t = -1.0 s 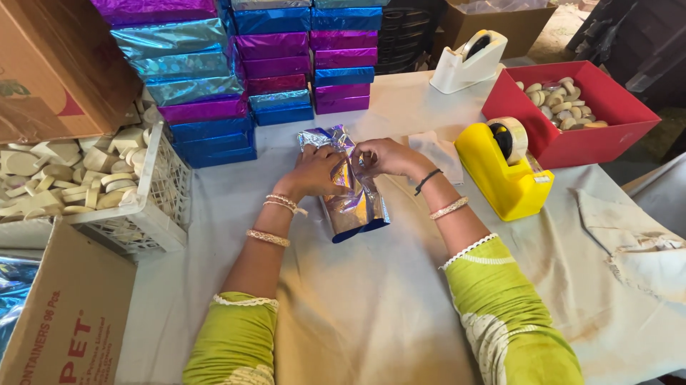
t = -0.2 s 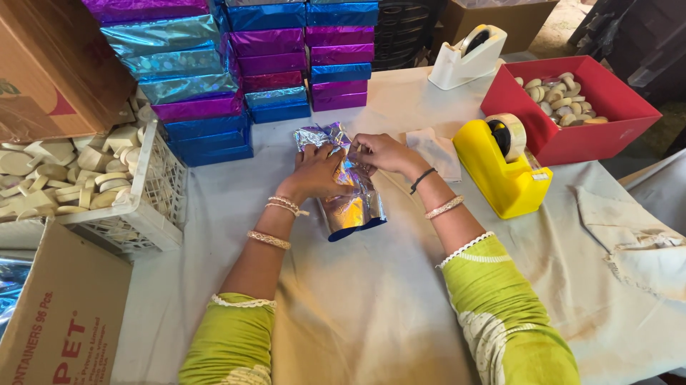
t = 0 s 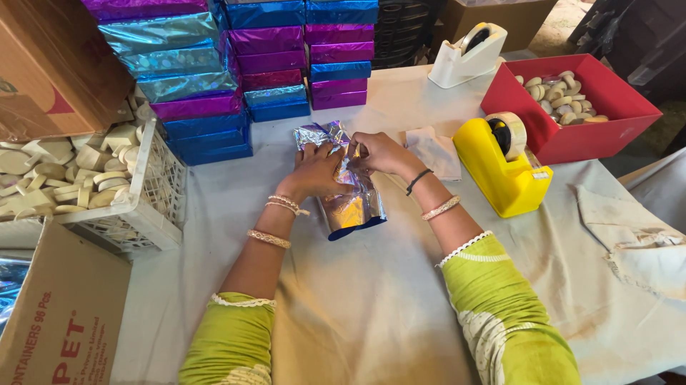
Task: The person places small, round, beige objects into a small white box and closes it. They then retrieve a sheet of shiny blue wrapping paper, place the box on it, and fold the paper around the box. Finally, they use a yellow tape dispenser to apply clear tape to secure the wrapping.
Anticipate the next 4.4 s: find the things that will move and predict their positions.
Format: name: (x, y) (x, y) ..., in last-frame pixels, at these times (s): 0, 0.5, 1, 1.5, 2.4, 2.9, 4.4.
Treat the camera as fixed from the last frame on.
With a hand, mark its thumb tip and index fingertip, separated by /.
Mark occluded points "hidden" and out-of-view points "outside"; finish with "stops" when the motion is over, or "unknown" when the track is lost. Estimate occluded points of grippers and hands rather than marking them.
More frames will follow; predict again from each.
strip of clear tape: hidden hidden hidden hidden (540, 151) (545, 161) (546, 187)
right hand: (351, 167)/(351, 155) (356, 160)/(363, 143) (539, 134)/(543, 132) (544, 163)/(541, 162) (554, 157)/(555, 160) (557, 165)/(560, 165) (553, 183)/(553, 187)

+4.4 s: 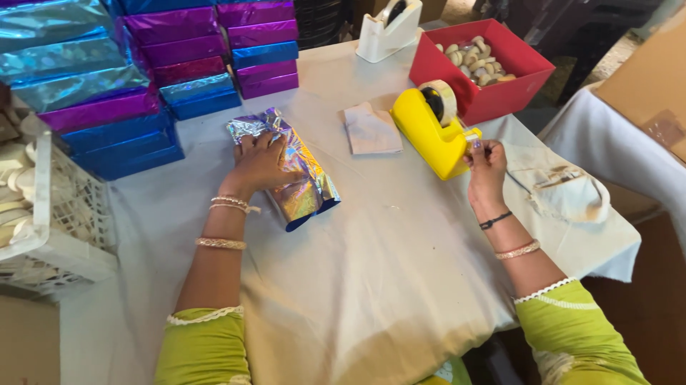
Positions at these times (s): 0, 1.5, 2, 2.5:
strip of clear tape: (471, 145) (290, 147) hidden hidden
right hand: (475, 141)/(476, 145) (290, 148)/(295, 144) (288, 152)/(293, 145) (291, 149)/(302, 138)

